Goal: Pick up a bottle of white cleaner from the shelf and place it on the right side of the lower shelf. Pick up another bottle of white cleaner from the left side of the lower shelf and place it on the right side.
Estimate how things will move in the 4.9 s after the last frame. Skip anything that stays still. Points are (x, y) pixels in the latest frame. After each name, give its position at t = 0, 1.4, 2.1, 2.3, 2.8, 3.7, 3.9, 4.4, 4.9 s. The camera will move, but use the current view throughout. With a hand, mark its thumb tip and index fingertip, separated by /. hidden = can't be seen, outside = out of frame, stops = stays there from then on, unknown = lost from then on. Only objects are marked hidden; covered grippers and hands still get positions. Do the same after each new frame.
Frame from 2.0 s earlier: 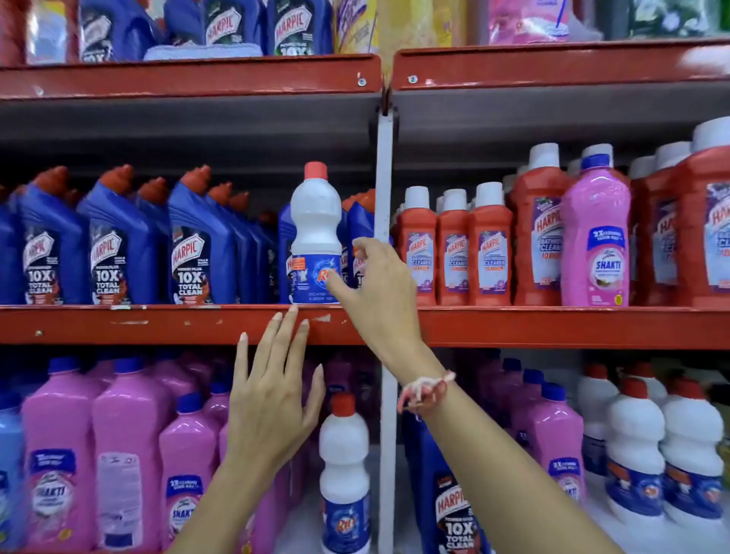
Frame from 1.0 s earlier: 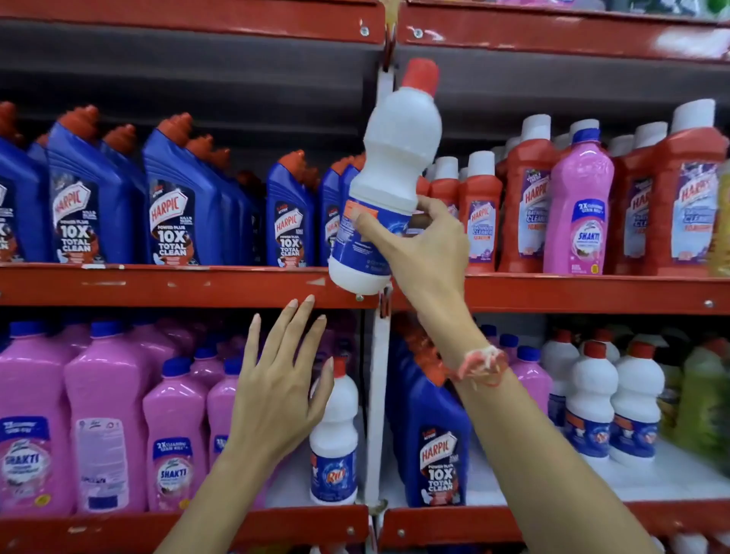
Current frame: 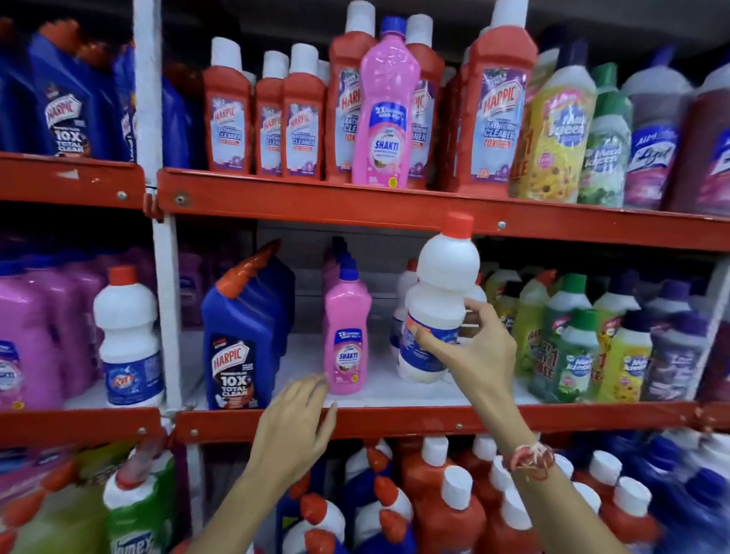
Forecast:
white cleaner bottle with red cap: (439, 298) (484, 338) (487, 346) stops
white cleaner bottle with red cap: (129, 337) (129, 337) (129, 337) (129, 337) (118, 330) (318, 330) (381, 330) (435, 336) (434, 341)
left hand: (334, 407)/(330, 393) (308, 438)/(309, 415) (71, 439)/(81, 420) (61, 440)/(84, 424) (65, 450)/(87, 420) (271, 418)/(282, 406) (322, 421)/(327, 403) (339, 419)/(340, 418) (341, 417)/(339, 414)
right hand: (416, 330)/(453, 304) (451, 364)/(492, 341) (119, 370)/(145, 336) (86, 372)/(149, 323) (78, 354)/(136, 324) (281, 361)/(329, 318) (350, 357)/(392, 319) (415, 358)/(438, 330) (419, 364)/(432, 344)

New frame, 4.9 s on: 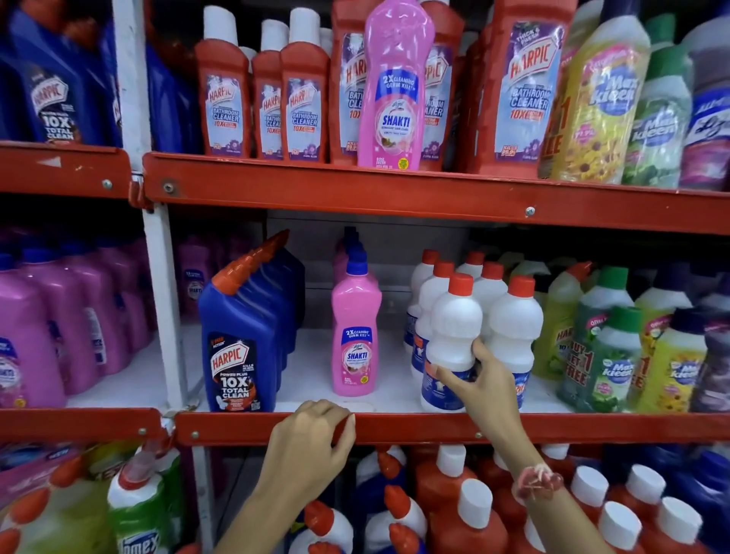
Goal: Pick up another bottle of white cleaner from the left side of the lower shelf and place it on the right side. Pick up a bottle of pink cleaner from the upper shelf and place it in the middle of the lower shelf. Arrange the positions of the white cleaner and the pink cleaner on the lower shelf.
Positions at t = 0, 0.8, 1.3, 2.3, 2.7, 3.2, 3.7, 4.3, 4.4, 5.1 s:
pink Shakti cleaner bottle with blue cap: (395, 82) (394, 79) (436, 26) (376, 333) (373, 341) stops
left hand: (349, 426)/(347, 422) (318, 247)/(317, 205) (288, 257)/(293, 209) (291, 279)/(287, 215) (297, 278)/(291, 216) (359, 309)/(354, 259) (518, 377)/(512, 357) (514, 357)/(517, 355) (505, 362)/(503, 362) (422, 361)/(439, 352)
right hand: (435, 369)/(450, 347) (347, 133)/(423, 82) (376, 60)/(442, 42) (343, 363)/(393, 327) (343, 375)/(389, 338) (372, 370)/(397, 334) (542, 347)/(534, 340) (558, 351)/(520, 355) (562, 354)/(524, 358) (501, 345)/(462, 337)

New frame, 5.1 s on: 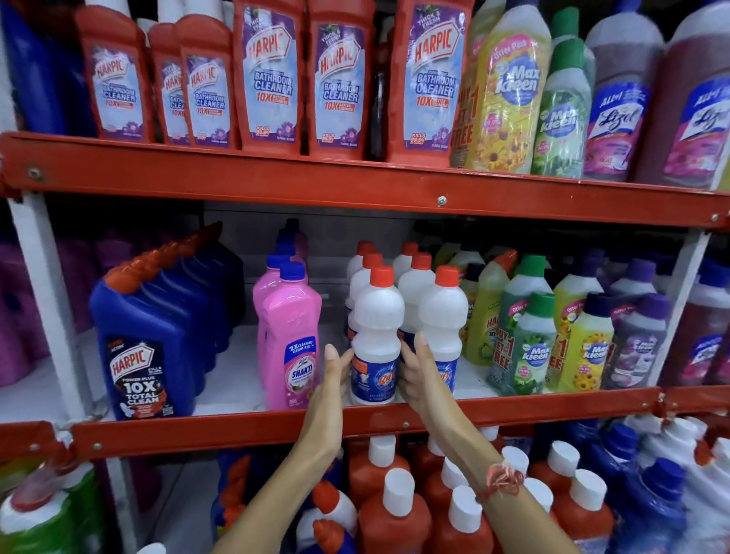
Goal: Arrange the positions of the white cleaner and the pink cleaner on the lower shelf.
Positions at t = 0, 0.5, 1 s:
left hand: (337, 353)/(362, 343) (329, 350)/(360, 345) (234, 365)/(264, 353)
right hand: (420, 334)/(387, 328) (411, 336)/(387, 346) (319, 341)/(308, 350)

